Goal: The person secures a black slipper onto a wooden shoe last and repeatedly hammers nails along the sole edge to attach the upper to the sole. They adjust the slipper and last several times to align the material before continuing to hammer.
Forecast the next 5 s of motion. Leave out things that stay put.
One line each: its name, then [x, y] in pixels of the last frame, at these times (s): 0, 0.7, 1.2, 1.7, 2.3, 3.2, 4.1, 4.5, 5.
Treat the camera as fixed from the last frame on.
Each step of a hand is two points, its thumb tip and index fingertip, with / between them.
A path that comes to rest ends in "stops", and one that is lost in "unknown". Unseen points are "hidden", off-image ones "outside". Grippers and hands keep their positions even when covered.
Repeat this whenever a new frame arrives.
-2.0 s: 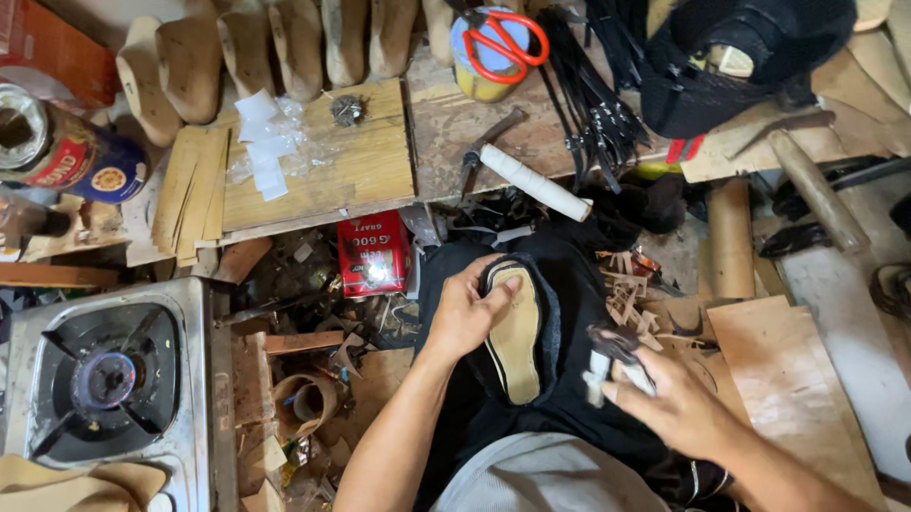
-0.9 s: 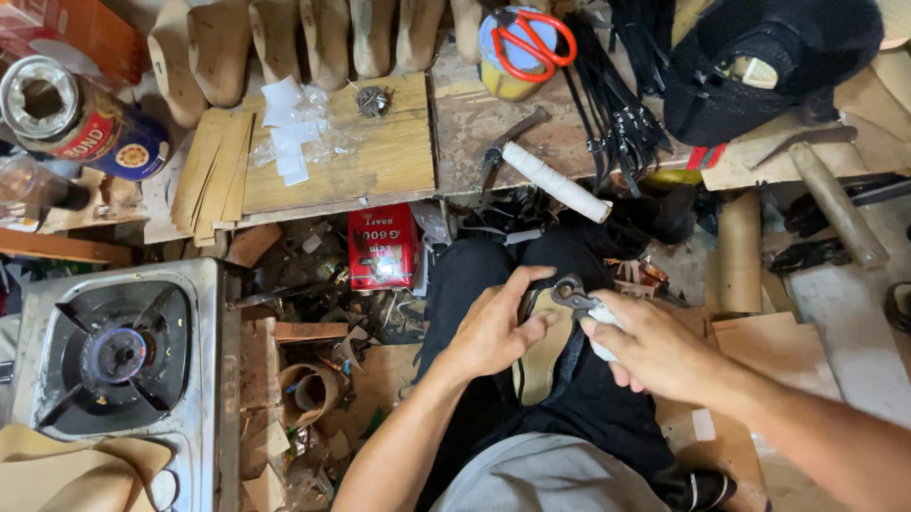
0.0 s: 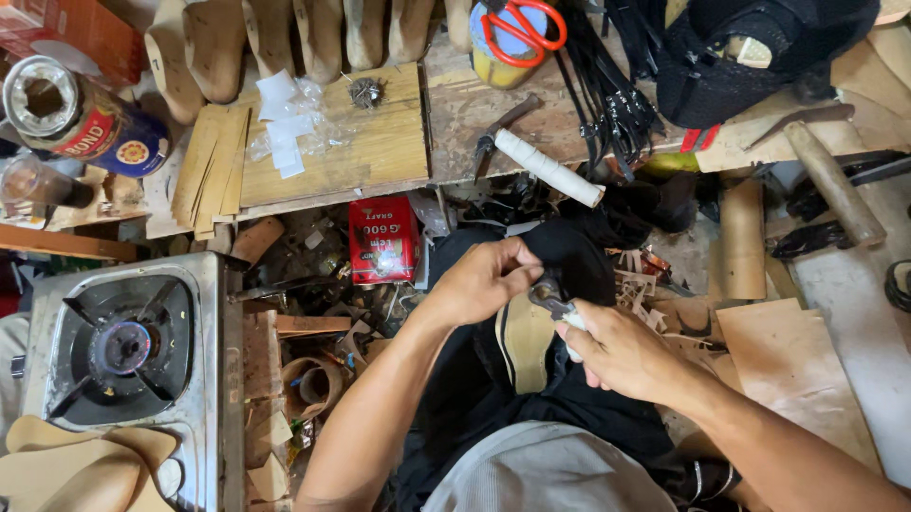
black mesh slipper on wooden last: [528, 337] [524, 324] [518, 315] [521, 300] [497, 285] [530, 389] [533, 405] [541, 413] [491, 270]
pincers with white-taped handles: [564, 313] [570, 282] [575, 339] [594, 402] [594, 402] [594, 402] [594, 402] [594, 402] [574, 404]
left hand: [538, 276]/[536, 274] [512, 292]/[518, 250] [506, 287]/[507, 246] [445, 263]/[432, 211] [442, 279]/[449, 260] [492, 373]/[513, 337] [486, 365]/[495, 360] [485, 363]/[575, 374] [485, 275]/[469, 252]
right hand: [563, 329]/[574, 341] [582, 317]/[579, 299] [582, 363]/[596, 362] [624, 325]/[578, 321] [545, 347]/[561, 303] [583, 359]/[581, 349] [578, 364]/[582, 362] [585, 371]/[573, 373] [584, 430]/[595, 394]

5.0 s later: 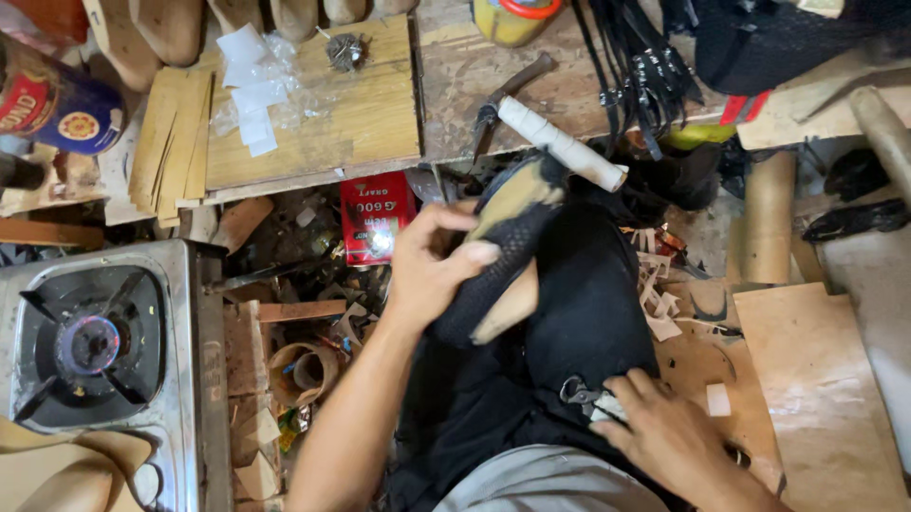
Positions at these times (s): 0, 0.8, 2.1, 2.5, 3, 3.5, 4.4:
black mesh slipper on wooden last: [501, 249] [507, 290] [519, 289] [531, 287] [518, 302] [545, 287] [545, 296]
pincers with white-taped handles: [595, 402] [615, 294] [617, 296] [662, 294] [671, 330] [601, 382] [525, 411]
left hand: [495, 256]/[475, 227] [572, 308]/[561, 280] [576, 311]/[565, 276] [579, 311]/[564, 278] [610, 293]/[607, 254] [481, 317]/[455, 273] [487, 357]/[477, 340]
right hand: [600, 422]/[613, 383] [613, 292]/[600, 290] [594, 307]/[595, 317] [625, 281]/[612, 287] [643, 317]/[630, 327] [580, 358]/[565, 346] [536, 383]/[532, 352]

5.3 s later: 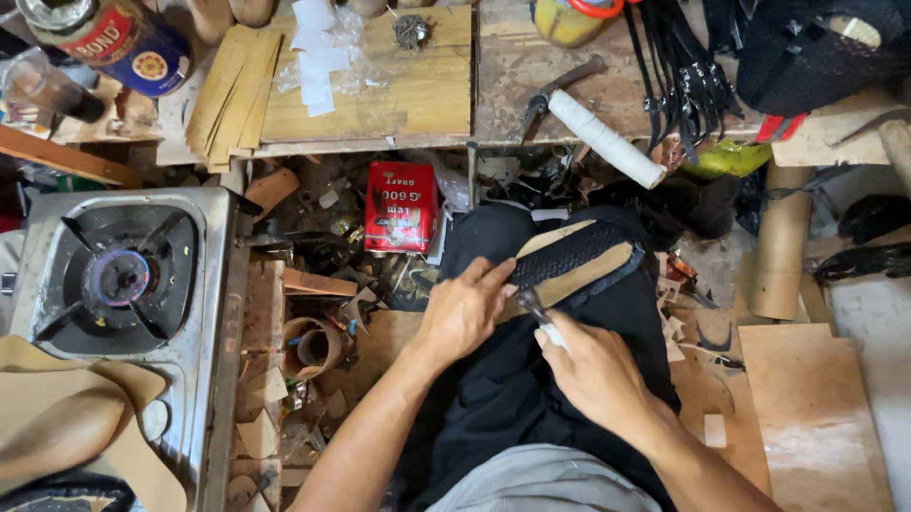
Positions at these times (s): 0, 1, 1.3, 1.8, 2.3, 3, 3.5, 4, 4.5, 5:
black mesh slipper on wooden last: [564, 266] [563, 269] [561, 267] [535, 268] [537, 247] [497, 331] [506, 314] [540, 304] [591, 342] [587, 346]
pincers with white-taped handles: [545, 323] [530, 364] [530, 366] [580, 267] outside outside outside [589, 249] [619, 287] [640, 328]
left hand: [507, 292]/[511, 262] [483, 321]/[509, 274] [483, 324]/[511, 279] [475, 310]/[494, 263] [473, 299]/[481, 250] [474, 312]/[468, 236] [489, 284]/[462, 231] [547, 273]/[534, 240] [614, 300]/[598, 243] [605, 296]/[600, 254]
right hand: [548, 347]/[547, 330] [529, 374]/[516, 379] [522, 375]/[517, 380] [582, 287]/[562, 243] [459, 12]/outside [465, 11]/outside [470, 18]/outside [587, 254]/[572, 244] [666, 315]/[642, 265] [648, 352]/[637, 302]

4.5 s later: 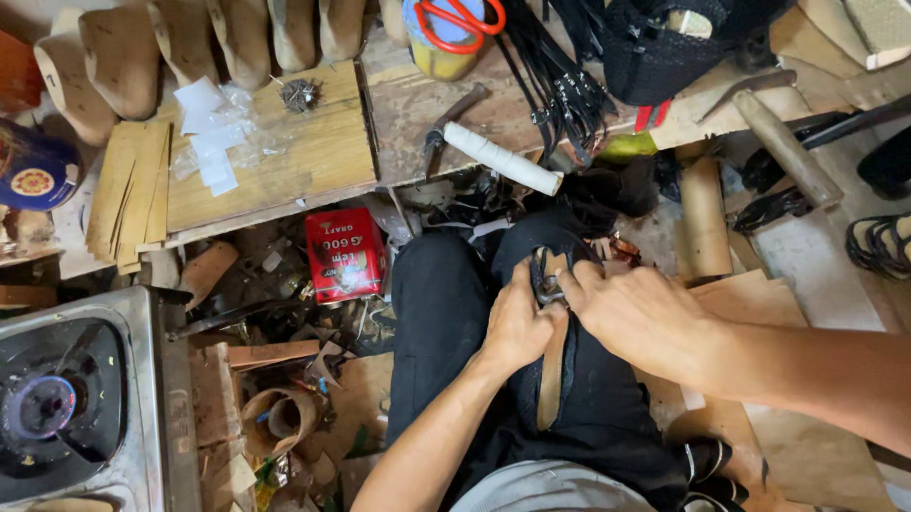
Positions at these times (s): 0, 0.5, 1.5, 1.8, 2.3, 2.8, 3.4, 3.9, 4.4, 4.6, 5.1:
black mesh slipper on wooden last: [549, 348] [546, 354] [548, 355] [548, 354] [552, 362] [545, 359] [548, 366] [550, 364] [558, 373] [551, 372] [560, 380]
pincers with white-taped handles: [559, 290] [590, 323] [595, 305] [579, 301] [596, 299] [583, 316] [580, 323] [591, 321] [604, 312] [592, 326] [613, 324]
left hand: [560, 302]/[533, 251] [550, 302]/[538, 261] [558, 301]/[539, 258] [552, 303]/[542, 256] [562, 303]/[545, 259] [546, 289]/[544, 255] [553, 286]/[552, 257] [555, 300]/[550, 256] [568, 310]/[561, 260] [562, 290]/[568, 256] [575, 305]/[577, 269]
right hand: [608, 307]/[574, 264] [603, 344]/[583, 298] [610, 326]/[580, 288] [633, 331]/[588, 275] [623, 325]/[588, 282] [592, 343]/[581, 284] [591, 344]/[588, 290] [613, 353]/[595, 293] [635, 348]/[613, 291] [599, 345]/[597, 291] [630, 357]/[613, 298]

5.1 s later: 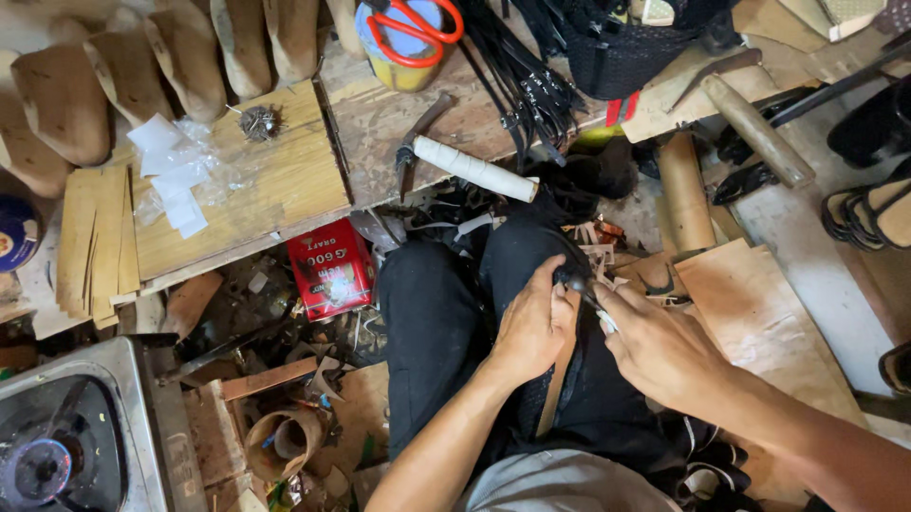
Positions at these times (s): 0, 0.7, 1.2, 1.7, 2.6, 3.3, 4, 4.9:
black mesh slipper on wooden last: [552, 367] [547, 371] [540, 373] [545, 374] [505, 339] [494, 340] [500, 351] [503, 347]
pincers with white-taped handles: [596, 309] [596, 321] [590, 329] [596, 328] [554, 403] [566, 430] stops
hammer with white-wrapped handle: [464, 166] [464, 166] [464, 166] [464, 166] [464, 166] [475, 170] [531, 305] [584, 328]
left hand: [560, 292]/[558, 256] [551, 309]/[548, 266] [538, 309]/[534, 266] [545, 320]/[546, 263] [487, 266]/[498, 254] [460, 257]/[489, 250] [441, 251]/[501, 247] [437, 251]/[499, 245]
right hand: [617, 337]/[596, 282] [602, 341]/[588, 310] [589, 351]/[582, 329] [595, 344]/[580, 303] [559, 418]/[551, 382] [483, 192]/[482, 153] [536, 323]/[544, 317] [566, 338]/[567, 331]

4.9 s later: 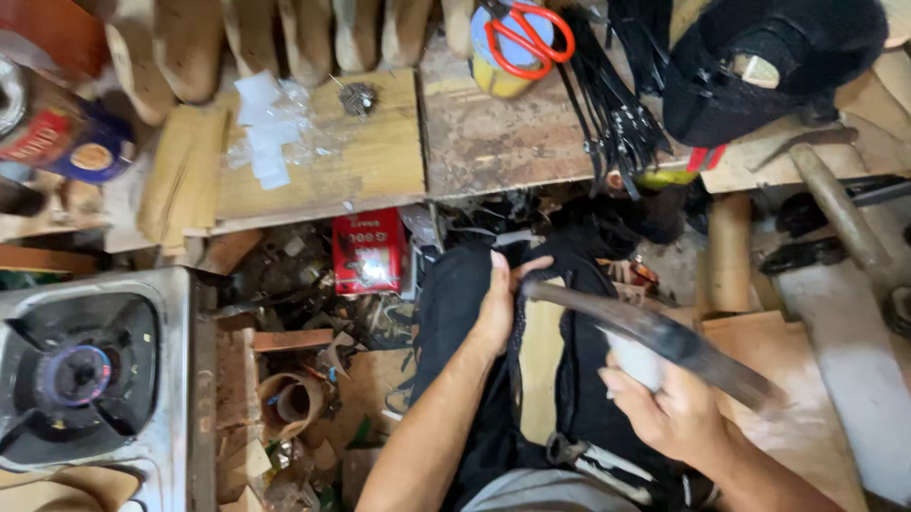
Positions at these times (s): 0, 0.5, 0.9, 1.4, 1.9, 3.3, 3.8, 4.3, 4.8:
black mesh slipper on wooden last: [539, 363] [541, 351] [536, 362] [528, 359] [542, 354] [535, 287] [513, 290] [527, 315] [525, 327]
pincers with white-taped handles: [595, 464] [595, 464] [595, 464] [582, 456] [657, 386] [607, 308] [544, 295] [594, 346] [560, 357]
hammer with white-wrapped handle: [641, 361] [605, 200] [551, 142] [560, 150] stops
left hand: [496, 255]/[555, 263] [524, 256]/[552, 257] [554, 274]/[530, 269] [537, 306]/[532, 281] [555, 339]/[543, 294] [555, 300]/[525, 246] [499, 270]/[503, 247] [539, 325]/[523, 286] [524, 316]/[519, 284]
right hand: [614, 368]/[615, 361] [590, 219]/[607, 169] [551, 178]/[550, 143] [579, 470]/[571, 451] [614, 419]/[606, 338] [610, 317]/[587, 268] [555, 306]/[538, 260] [598, 366]/[579, 336] [557, 358]/[547, 300]

